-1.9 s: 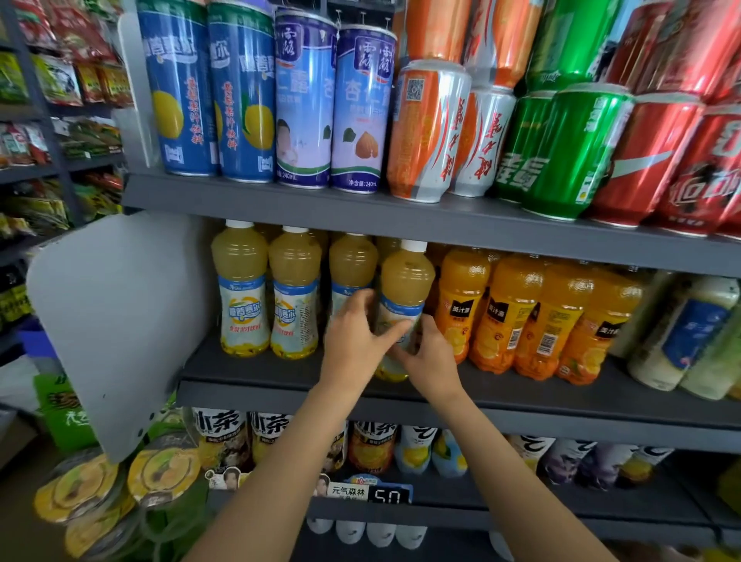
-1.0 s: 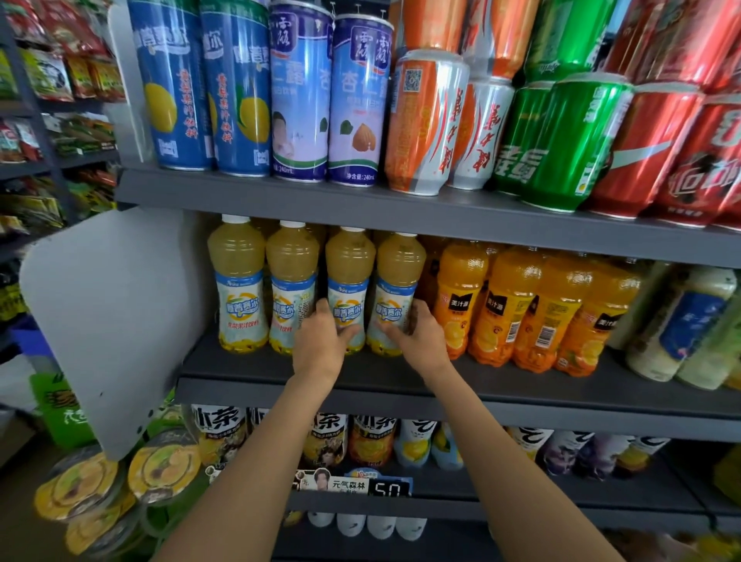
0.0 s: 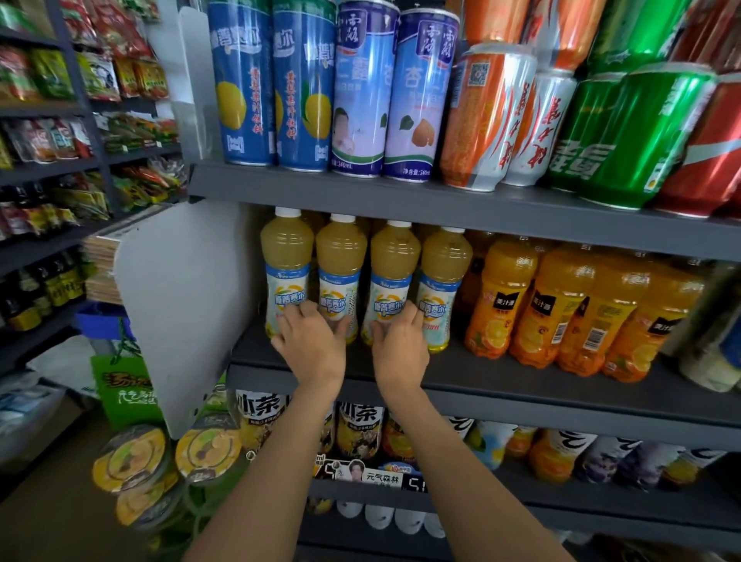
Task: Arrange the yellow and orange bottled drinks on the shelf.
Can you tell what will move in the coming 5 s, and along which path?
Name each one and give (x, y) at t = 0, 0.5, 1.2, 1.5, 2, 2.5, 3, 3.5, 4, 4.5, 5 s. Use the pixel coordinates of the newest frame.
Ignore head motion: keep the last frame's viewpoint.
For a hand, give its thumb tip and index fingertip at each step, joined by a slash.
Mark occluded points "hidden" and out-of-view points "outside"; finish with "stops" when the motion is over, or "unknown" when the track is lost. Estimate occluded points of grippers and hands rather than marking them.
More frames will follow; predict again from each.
orange juice bottle with black logo: (553, 306) (553, 306) (553, 306) (553, 306) (553, 306) (553, 306) (553, 306) (557, 303) (537, 302) (543, 302) (550, 305)
orange juice bottle with black logo: (604, 314) (604, 314) (604, 314) (604, 314) (604, 314) (604, 314) (604, 314) (604, 314) (604, 314) (604, 314) (645, 319)
orange juice bottle with black logo: (656, 322) (656, 322) (656, 322) (656, 322) (656, 322) (656, 322) (667, 317) (664, 320) (676, 318) (693, 316) (693, 316)
left hand: (343, 315)/(309, 304) (301, 329)/(259, 306) (298, 334)/(266, 301) (355, 330)/(339, 302) (385, 337)/(358, 315) (482, 337)/(459, 309) (516, 321)/(477, 296) (583, 313)/(565, 271) (564, 342)/(528, 292) (567, 329)/(533, 273) (572, 332)/(536, 272)
right hand: (379, 317)/(408, 300) (338, 308)/(369, 285) (330, 317)/(359, 301) (400, 306)/(436, 294) (421, 332)/(448, 318) (506, 330)/(507, 324) (632, 327)/(676, 320) (643, 309)/(706, 272) (648, 331)/(707, 297) (636, 329)/(684, 301) (617, 345)/(669, 315)

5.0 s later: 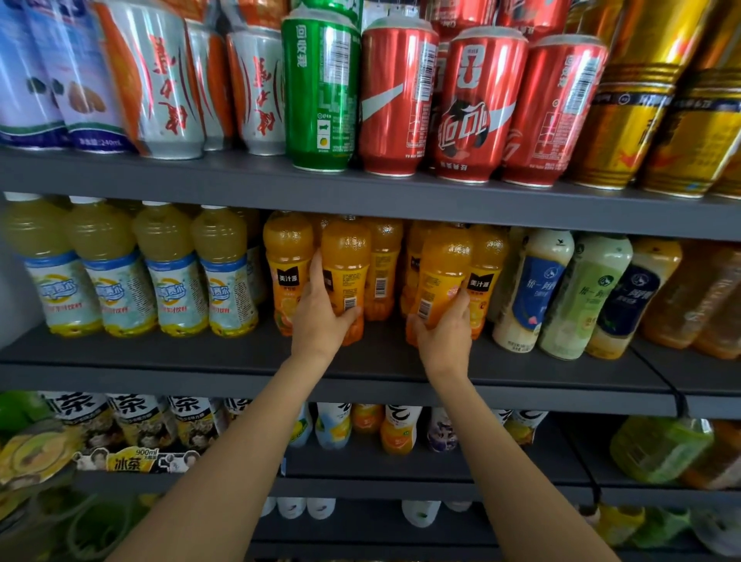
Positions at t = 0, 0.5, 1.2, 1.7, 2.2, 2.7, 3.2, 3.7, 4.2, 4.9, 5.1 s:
orange juice bottle with black logo: (289, 273) (289, 273) (258, 290) (252, 289) (258, 286) (269, 280) (269, 280) stops
orange juice bottle with black logo: (345, 279) (380, 279) (376, 284) (376, 284) (376, 284) (376, 284) (376, 284) (376, 284) (378, 282) (333, 279) (334, 278)
orange juice bottle with black logo: hidden (330, 264) (330, 264) (296, 259) (303, 255) hidden hidden hidden hidden hidden hidden
orange juice bottle with black logo: (383, 269) (359, 265) (328, 260) (336, 249) (337, 251) (342, 250) (332, 258) (338, 259) (322, 261) hidden hidden
left hand: (362, 305)/(318, 245) (393, 308)/(353, 251) (278, 315)/(249, 295) (272, 321)/(240, 291) (274, 317)/(243, 289) (283, 308)/(248, 281) (284, 310)/(252, 283) (287, 309)/(255, 283) (288, 308)/(257, 279) (290, 308)/(266, 277) (290, 308)/(266, 279)
right hand: (413, 314)/(462, 281) (423, 307)/(457, 285) (315, 307)/(341, 270) (288, 297)/(310, 280) (310, 285)/(340, 273) (331, 270)/(360, 258) (321, 284)/(344, 269) (318, 285)/(348, 273) (350, 300)/(402, 268) (316, 311)/(344, 280) (307, 306)/(348, 284)

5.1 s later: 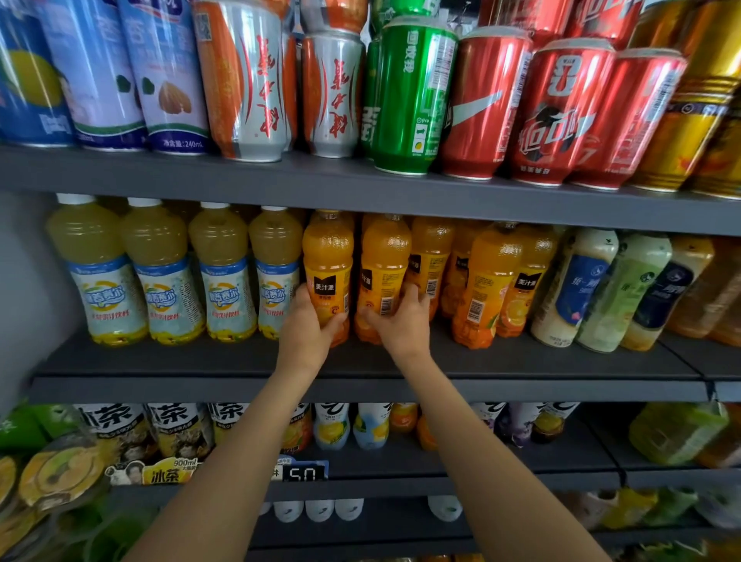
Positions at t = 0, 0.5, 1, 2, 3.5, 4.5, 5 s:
left hand: (345, 310)/(317, 281) (345, 310)/(316, 279) (345, 309)/(315, 280) (346, 311)/(316, 280) (390, 298)/(358, 279) (396, 299)/(355, 274) (395, 300)/(355, 273)
right hand: (361, 308)/(397, 284) (356, 314)/(388, 284) (361, 316)/(392, 291) (352, 312)/(396, 292) (404, 286)/(430, 261) (410, 299)/(430, 275) (407, 280)/(427, 252)

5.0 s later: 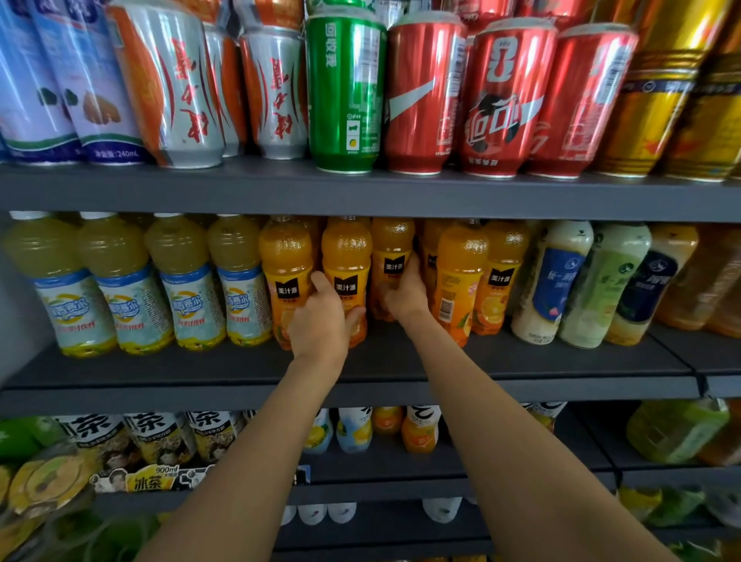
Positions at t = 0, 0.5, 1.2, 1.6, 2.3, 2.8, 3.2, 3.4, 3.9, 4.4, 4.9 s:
orange juice bottle with black logo: (459, 283) (459, 283) (396, 283) stops
left hand: (361, 301)/(319, 276) (362, 302)/(323, 279) (360, 300)/(319, 278) (360, 300)/(318, 278) (360, 300)/(321, 277) (360, 300)/(322, 277) (353, 313)/(322, 288) (379, 325)/(370, 296) (407, 317)/(373, 287) (413, 302)/(370, 272) (412, 303)/(370, 271)
right hand: (379, 279)/(400, 251) (432, 310)/(478, 288) (375, 322)/(411, 294) (379, 326)/(413, 296) (378, 319)/(409, 295) (367, 320)/(408, 291) (394, 305)/(427, 280) (433, 280)/(473, 248) (417, 269)/(449, 235) (414, 300)/(443, 274) (413, 292)/(448, 267)

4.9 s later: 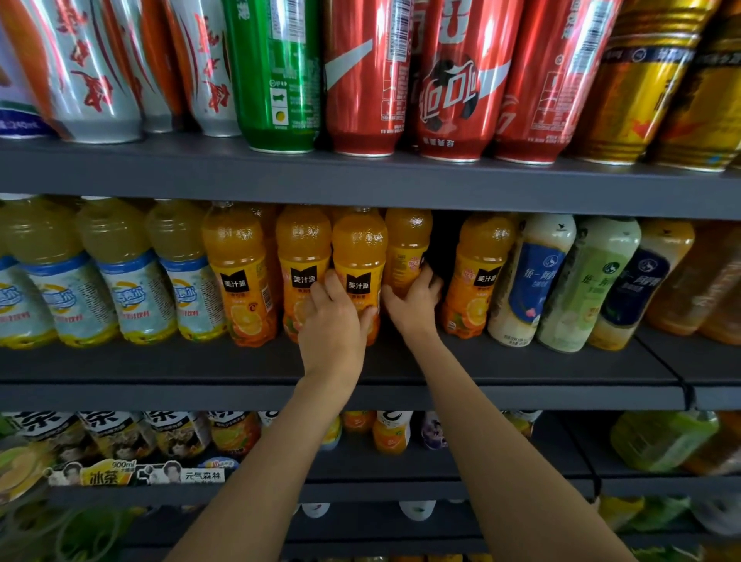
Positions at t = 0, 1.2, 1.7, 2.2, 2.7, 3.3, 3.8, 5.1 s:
orange juice bottle with black logo: (479, 275) (481, 275) (448, 276) (441, 278) (434, 280) (417, 278) stops
left hand: (373, 300)/(329, 265) (374, 304)/(331, 271) (371, 307)/(332, 277) (370, 306)/(330, 277) (370, 310)/(330, 276) (370, 339)/(330, 309) (367, 338)/(329, 316) (277, 304)/(214, 261)
right hand: (382, 287)/(422, 260) (448, 309)/(501, 283) (422, 307)/(471, 290) (414, 242)/(461, 201) (409, 274)/(462, 219) (391, 320)/(430, 286) (389, 332)/(423, 295) (299, 318)/(332, 304)

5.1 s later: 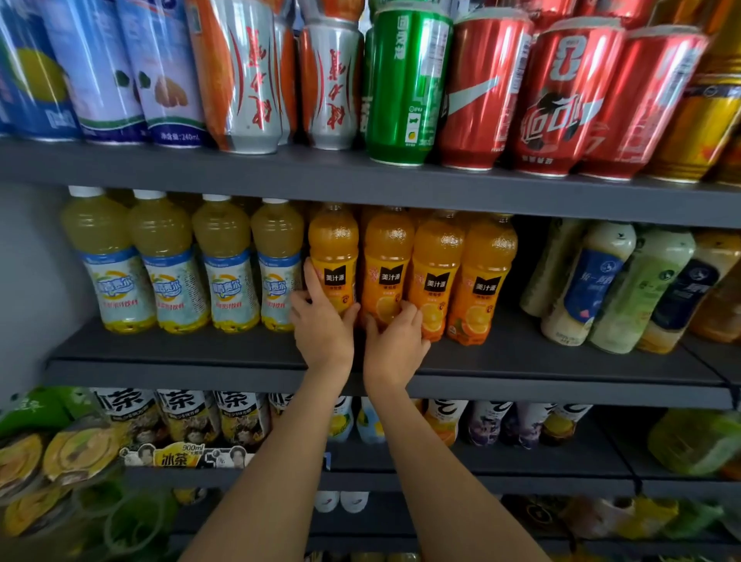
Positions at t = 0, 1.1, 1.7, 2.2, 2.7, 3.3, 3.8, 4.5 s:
orange juice bottle with black logo: (333, 269) (332, 269) (336, 268) (335, 267) (332, 267) (328, 281) (230, 298) (245, 290)
orange juice bottle with black logo: hidden hidden hidden hidden hidden (352, 244) (332, 250) (325, 250)
left hand: (356, 300)/(303, 260) (394, 347)/(391, 306) (355, 311)/(305, 262) (349, 310)/(300, 259) (348, 311)/(300, 268) (354, 325)/(309, 290) (272, 354)/(223, 316) (278, 343)/(232, 304)
right hand: (374, 314)/(403, 303) (453, 325)/(495, 300) (390, 297)/(420, 264) (375, 307)/(395, 276) (454, 275)/(494, 256) (463, 308)/(512, 283) (318, 284)/(352, 258) (307, 288)/(341, 267)

